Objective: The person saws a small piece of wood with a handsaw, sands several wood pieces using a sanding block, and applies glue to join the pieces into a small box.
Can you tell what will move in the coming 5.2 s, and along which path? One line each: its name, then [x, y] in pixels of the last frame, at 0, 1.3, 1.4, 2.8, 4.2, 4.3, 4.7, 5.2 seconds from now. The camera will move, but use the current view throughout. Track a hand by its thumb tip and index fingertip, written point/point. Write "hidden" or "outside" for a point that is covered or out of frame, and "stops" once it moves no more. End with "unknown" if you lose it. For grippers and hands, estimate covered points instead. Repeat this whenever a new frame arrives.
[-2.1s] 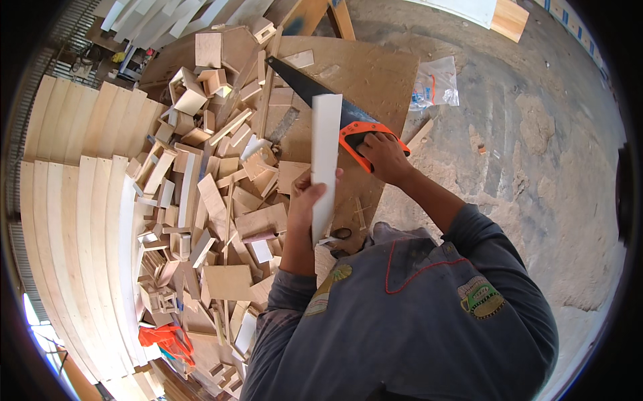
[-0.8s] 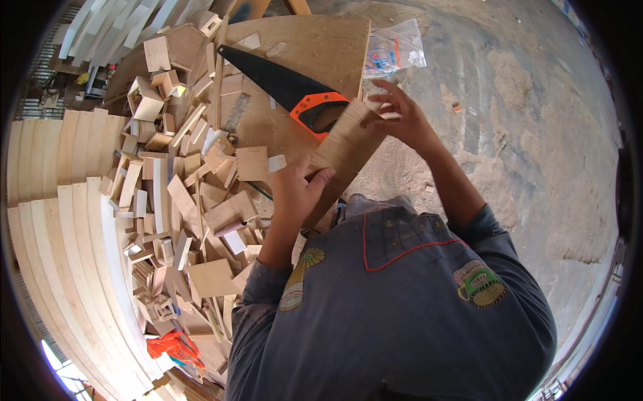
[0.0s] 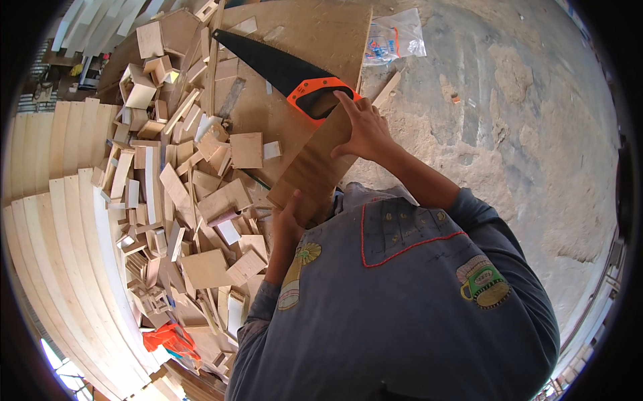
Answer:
plywood panel with white face: [301, 185] [259, 159] [257, 159] [227, 253] [245, 312] [231, 305] [196, 303] [224, 335]
square plywood offcut: [337, 135] [271, 129] [267, 130] [183, 173] stops
wooden sanding block with maroon sandpaper: [225, 203] [225, 203] [225, 203] [225, 203] [207, 334] [183, 318] [207, 348] [192, 349]
left hand: [301, 193]/[297, 185] [278, 164]/[278, 156] [274, 166]/[273, 158] [223, 268]/[206, 230] [253, 309]/[221, 291] [249, 309]/[220, 292] [239, 321]/[202, 304] [227, 332]/[208, 305]
right hand: [339, 152]/[339, 92] [275, 147]/[258, 131] [274, 144]/[257, 127] [264, 153]/[240, 132] [233, 319]/[196, 317] [222, 313]/[187, 306] [228, 326]/[190, 328] [213, 329]/[176, 329]

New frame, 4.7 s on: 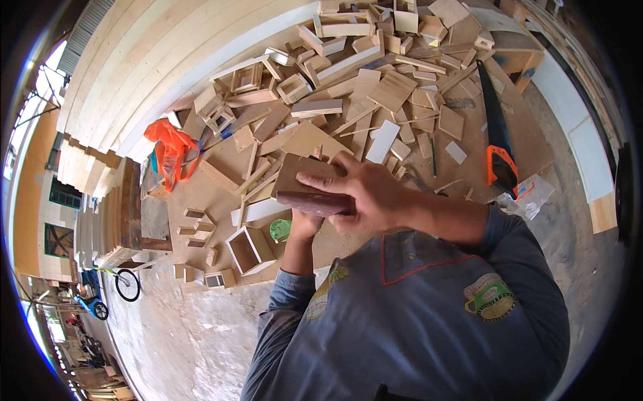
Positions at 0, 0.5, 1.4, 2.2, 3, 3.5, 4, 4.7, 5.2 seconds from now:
plywood panel with white face: [318, 153] [305, 199] [305, 179] [316, 173] [330, 184] [335, 199] [348, 210] [368, 225] [346, 198]
wooden sanding block with maroon sandpaper: [311, 186] [312, 168] [317, 139] [324, 122] [364, 111] [360, 153] [385, 161] [410, 173] [410, 173]
left hand: [328, 207]/[318, 160] [323, 201]/[326, 167] [314, 190]/[319, 153] [321, 190]/[331, 153] [321, 199]/[340, 156] [312, 198]/[351, 166] [337, 222]/[373, 193] [363, 215]/[369, 205] [336, 190]/[338, 181]
right hand: [337, 197]/[310, 157] [332, 183]/[307, 139] [333, 170]/[307, 132] [334, 161]/[319, 128] [360, 136]/[356, 108] [374, 163]/[339, 147] [391, 169]/[378, 151] [370, 199]/[362, 192] [432, 216]/[438, 193]

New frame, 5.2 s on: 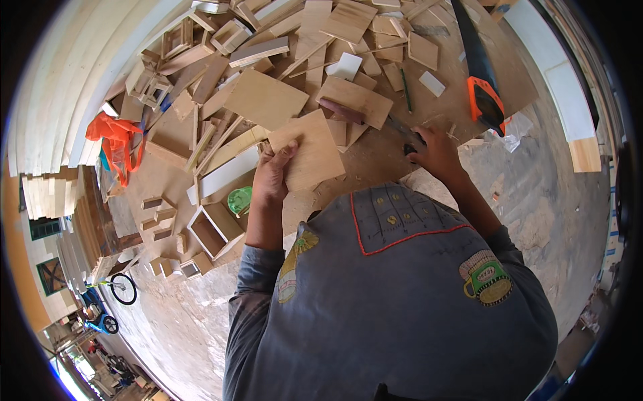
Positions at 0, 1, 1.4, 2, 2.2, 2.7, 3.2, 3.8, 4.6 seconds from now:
plywood panel with white face: [307, 150] [348, 176] [358, 163] [365, 165] [368, 169] [375, 178] [378, 180] [378, 183] [367, 169]
black-handled scissors: [409, 137] [428, 144] [440, 144] [427, 154] [427, 160] [434, 173] [432, 177] [431, 180] [443, 141]
left hand: [294, 144]/[295, 131] [340, 176]/[341, 164] [349, 154]/[351, 142] [357, 165]/[362, 152] [364, 172]/[369, 154] [379, 184]/[381, 171] [384, 191]/[385, 172] [387, 192]/[386, 176] [360, 162]/[360, 154]
right hand: [412, 157]/[416, 131] [429, 169]/[420, 141] [441, 174]/[430, 154] [447, 203]/[422, 155] [448, 208]/[426, 163] [449, 203]/[439, 173] [446, 209]/[443, 178] [442, 212]/[444, 182] [440, 181]/[435, 156]

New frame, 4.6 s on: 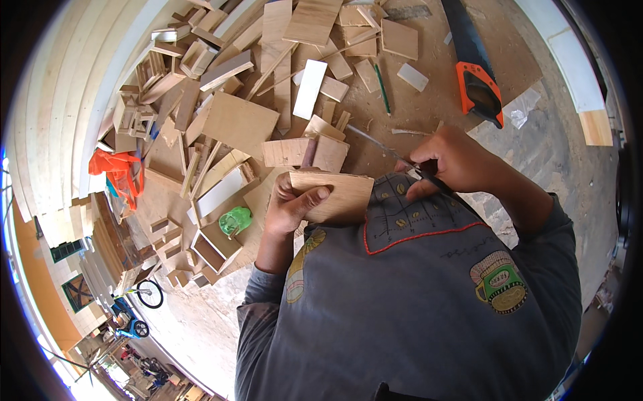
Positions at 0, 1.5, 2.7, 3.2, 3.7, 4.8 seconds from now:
plywood panel with white face: [334, 195] [341, 200] [346, 204] [352, 203] [356, 204] [308, 140]
black-handled scissors: [410, 164] [386, 184] [384, 187] [385, 192] [382, 195] [396, 84]
left hand: [325, 189]/[326, 179] [336, 201]/[339, 195] [346, 211]/[350, 195] [348, 213]/[352, 205] [353, 216]/[348, 206] [276, 144]/[294, 128]
right hand: [413, 203]/[411, 171] [413, 229]/[399, 178] [407, 231]/[398, 183] [406, 231]/[402, 185] [400, 229]/[400, 193] [402, 83]/[401, 70]

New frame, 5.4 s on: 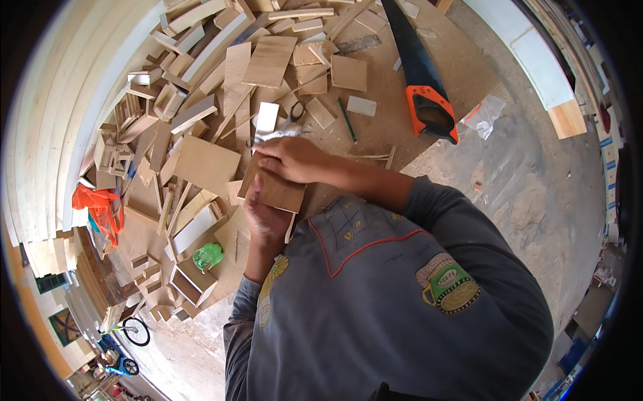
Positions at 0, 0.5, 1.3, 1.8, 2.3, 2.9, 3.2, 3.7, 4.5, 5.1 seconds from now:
plywood panel with white face: [274, 184] [187, 239] [243, 215] [215, 204] [214, 223] [185, 238] [161, 219] [151, 190] [129, 204] [168, 237]
wooden sanding block with maroon sandpaper: [272, 207] [271, 216] [169, 254] [131, 233] [143, 246] [147, 190] [141, 231] [103, 197] [120, 132] [128, 244]
left hand: [254, 177]/[269, 159] [179, 251]/[178, 206] [262, 225]/[232, 186] [237, 224]/[207, 184] [240, 239]/[192, 195] [204, 262]/[175, 205] [150, 231]/[150, 190] [137, 207]/[133, 170] [122, 228]/[111, 168] [185, 225]/[176, 185]
right hand: [262, 164]/[260, 150] [299, 200]/[268, 195] [234, 236]/[194, 202] [198, 226]/[161, 186] [203, 243]/[170, 201] [191, 191]/[167, 154] [183, 233]/[159, 188] [148, 214]/[121, 166] [151, 155]/[143, 102] [171, 247]/[128, 209]

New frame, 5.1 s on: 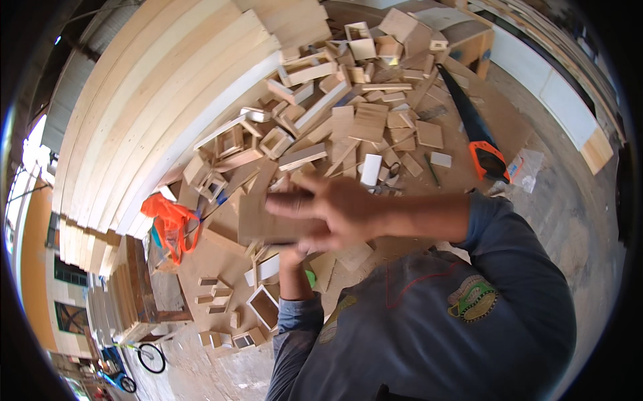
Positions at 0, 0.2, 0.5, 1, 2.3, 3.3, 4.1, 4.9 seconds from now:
plywood panel with white face: [286, 241] [303, 229] [318, 222] [337, 214] [332, 328] [225, 301] [215, 287] [215, 289]
wooden sanding block with maroon sandpaper: [273, 219] [283, 187] [353, 160] [384, 177] stops
left hand: [311, 230]/[306, 198] [313, 235]/[301, 204] [312, 240]/[312, 187] [326, 218]/[327, 207] [328, 348]/[331, 338] [221, 318]/[223, 313] [211, 301]/[213, 300] [211, 305]/[214, 303]
right hand: [306, 238]/[275, 194] [307, 227]/[282, 183] [359, 185]/[353, 154] [356, 196]/[351, 193] [351, 309]/[341, 302] [226, 287]/[225, 284] [214, 274]/[215, 271] [212, 276]/[215, 274]

